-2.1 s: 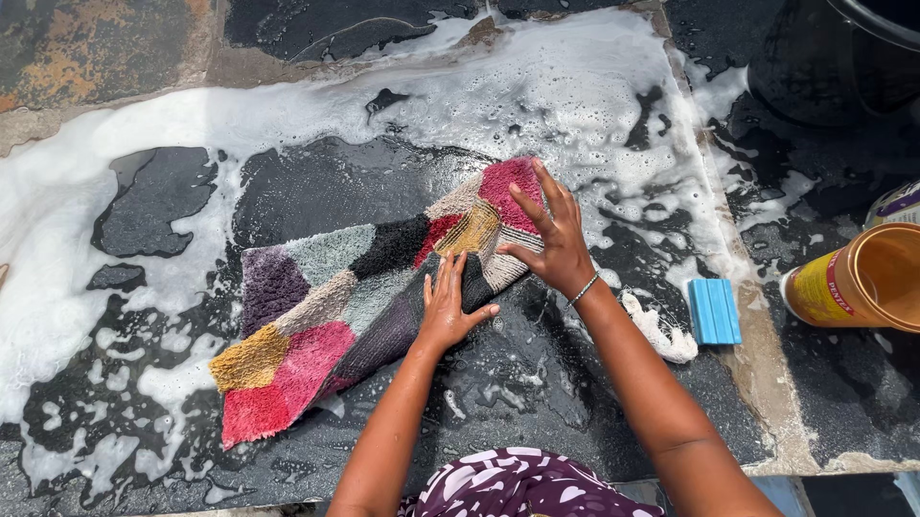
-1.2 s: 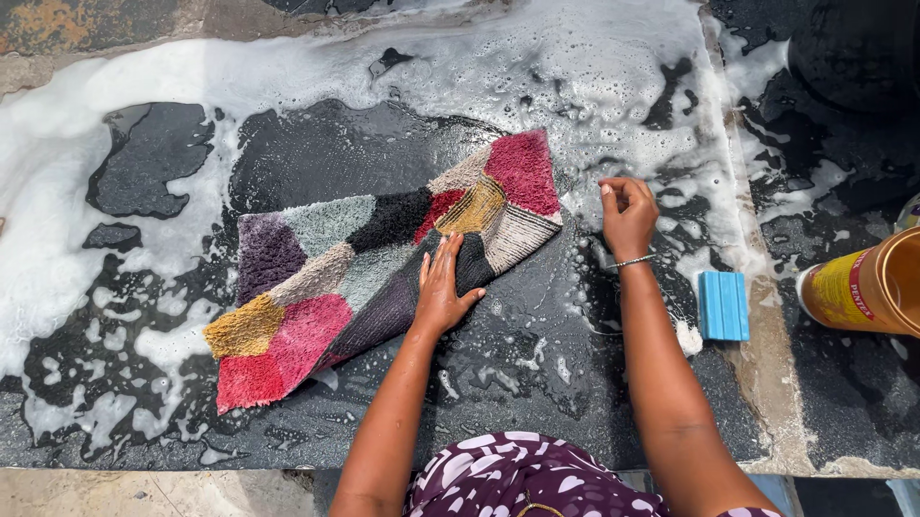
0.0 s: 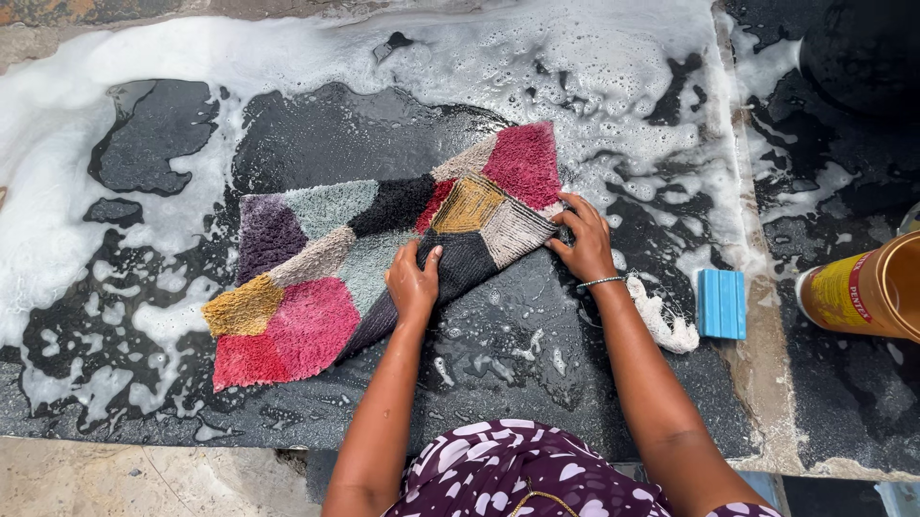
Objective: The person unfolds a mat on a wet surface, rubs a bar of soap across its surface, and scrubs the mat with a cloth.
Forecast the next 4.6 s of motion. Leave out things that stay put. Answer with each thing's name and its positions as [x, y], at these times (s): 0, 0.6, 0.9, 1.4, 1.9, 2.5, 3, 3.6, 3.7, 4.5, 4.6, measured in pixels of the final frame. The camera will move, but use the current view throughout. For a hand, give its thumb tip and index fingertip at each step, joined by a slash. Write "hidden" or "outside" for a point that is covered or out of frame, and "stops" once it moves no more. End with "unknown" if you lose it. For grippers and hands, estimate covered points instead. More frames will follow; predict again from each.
multicolored hexagon-pattern mat: [377, 258] [384, 265] [325, 263] [463, 222] [446, 214] [437, 203] [428, 193] [392, 40] [427, 114] [471, 190] [471, 190]
blue soap bar: [722, 304] [722, 304] [722, 304] [722, 304] [722, 304] [722, 304] [722, 304] [727, 299] [728, 299] [734, 292] [738, 284]
left hand: [439, 247]/[419, 241] [367, 275]/[361, 266] [252, 230]/[212, 233] [504, 128]/[499, 95] [296, 276]/[257, 269] [253, 186]/[241, 192] [292, 227]/[293, 225] [95, 90]/[94, 87] [182, 170]/[192, 170] [410, 288]/[398, 251] [419, 286]/[406, 250]
right hand: [548, 245]/[556, 226] [541, 257]/[545, 232] [503, 288]/[498, 266] [581, 218]/[586, 222] [574, 268]/[587, 268] [631, 142]/[628, 143] [587, 145]/[585, 153] outside [702, 32]/[698, 34] [708, 299]/[762, 281] [718, 292]/[770, 269]

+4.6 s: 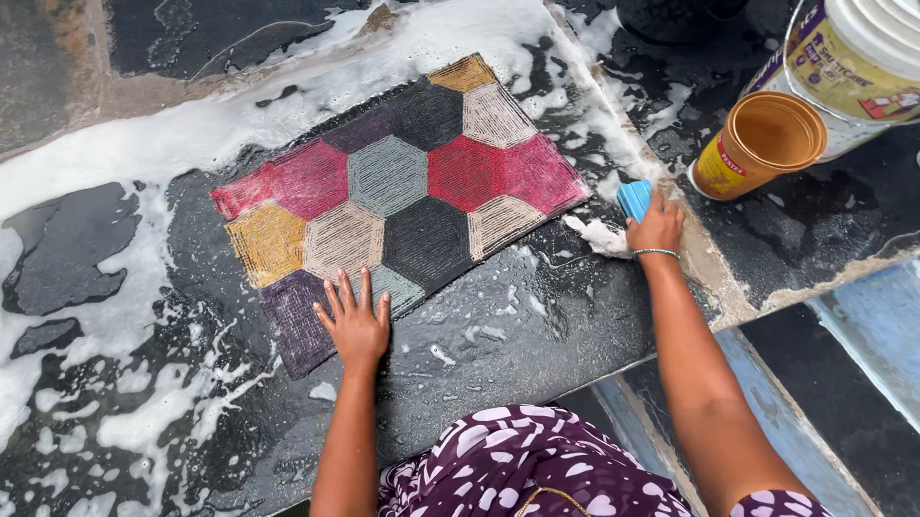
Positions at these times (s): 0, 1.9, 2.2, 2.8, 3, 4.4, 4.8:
blue soap bar: [637, 201] [388, 223] [366, 214] [290, 284] [262, 233] [383, 222] [378, 257]
left hand: [386, 296]/[363, 268] [399, 292]/[382, 260] [319, 325]/[282, 307] [309, 344]/[280, 325] [308, 343]/[278, 323] [301, 357]/[274, 335] [289, 363]/[270, 336]
right hand: [628, 218]/[654, 184] [663, 173]/[700, 148] [372, 241]/[359, 207] [314, 295]/[277, 292] [278, 257]/[255, 249] [384, 241]/[374, 225] [378, 274]/[366, 253]

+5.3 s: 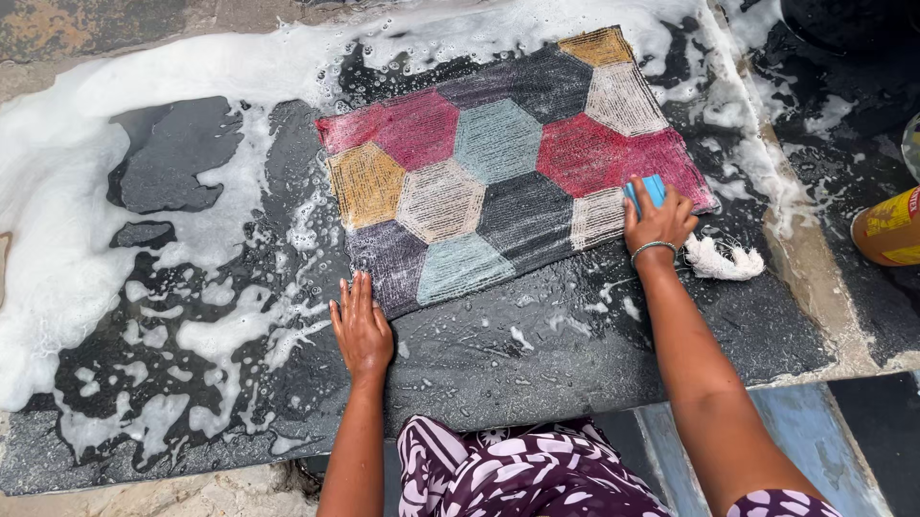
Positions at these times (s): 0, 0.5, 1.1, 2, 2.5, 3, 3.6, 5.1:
blue soap bar: [645, 194] [445, 256] [448, 251] [523, 133] [588, 132] [508, 81] [404, 112] [800, 200]
left hand: [373, 304]/[365, 274] [374, 304]/[367, 271] [414, 233]/[392, 205] [409, 218]/[399, 188] [413, 217]/[402, 188] [414, 218]/[404, 190] [413, 219]/[386, 191] [405, 312]/[396, 291]
right hand: [627, 201]/[633, 176] [432, 285]/[419, 263] [438, 278]/[425, 256] [510, 157]/[501, 140] [581, 162]/[569, 143] [495, 105]/[485, 86] [392, 141]/[383, 117] [757, 210]/[784, 185]

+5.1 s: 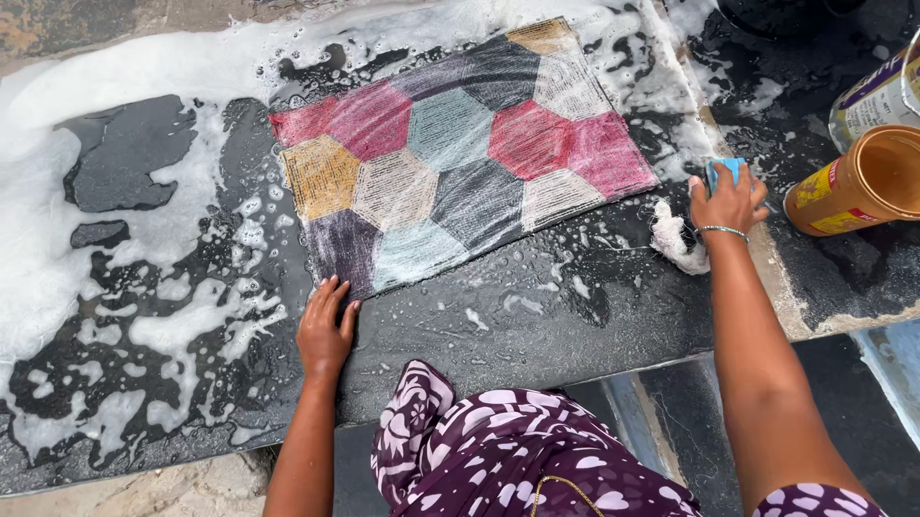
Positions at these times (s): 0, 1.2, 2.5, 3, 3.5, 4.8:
blue soap bar: [726, 177] [737, 192] stops
white scrubbing cloth: [676, 241] [449, 266] [409, 289] [532, 221] [407, 205] [332, 258]
left hand: [357, 303]/[347, 282] [331, 295]/[326, 310] [329, 298]/[326, 312] [323, 302]/[322, 314] [334, 296]/[332, 311] [351, 308]/[343, 309]
right hand: [692, 188]/[715, 164] [410, 265]/[413, 258] [375, 287]/[371, 282] [502, 207]/[510, 202] [378, 199]/[384, 192] [344, 254]/[340, 247]

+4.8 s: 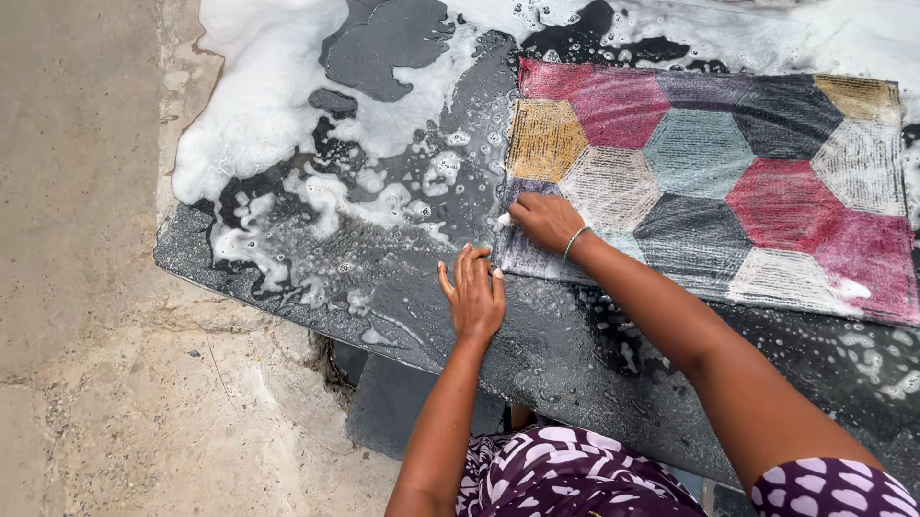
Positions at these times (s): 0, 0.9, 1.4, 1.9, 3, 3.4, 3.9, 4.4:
white scrubbing cloth: [510, 218] [517, 167] [615, 219] [632, 290] [577, 303] [636, 296] [750, 319] [704, 254]
right hand: [516, 218]/[517, 210] [518, 181]/[515, 173] [610, 223]/[621, 221] [600, 263]/[611, 266] [542, 278]/[544, 276] [602, 262]/[607, 262] [719, 271]/[731, 270] [701, 242]/[708, 241]

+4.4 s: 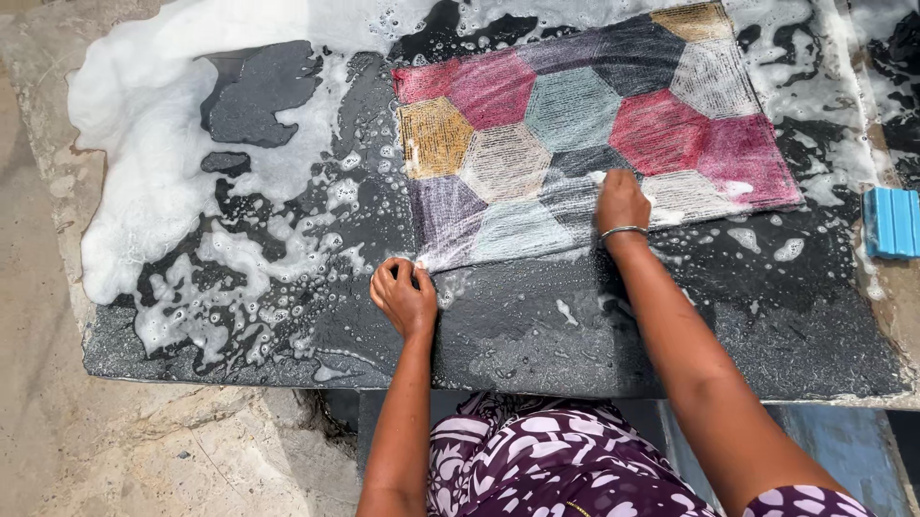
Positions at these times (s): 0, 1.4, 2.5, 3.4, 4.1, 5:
white scrubbing cloth: [611, 194] [777, 236] [777, 229] [655, 224] [589, 229] [762, 133]
left hand: [421, 266]/[415, 268] [527, 235]/[500, 202] [522, 239]/[497, 203] [525, 239]/[501, 203] [525, 241]/[504, 205] [525, 254]/[505, 218]
right hand: [605, 185]/[610, 182] [747, 194]/[754, 189] [738, 195]/[749, 189] [617, 207]/[616, 203] [544, 225]/[546, 221] [721, 93]/[726, 88]

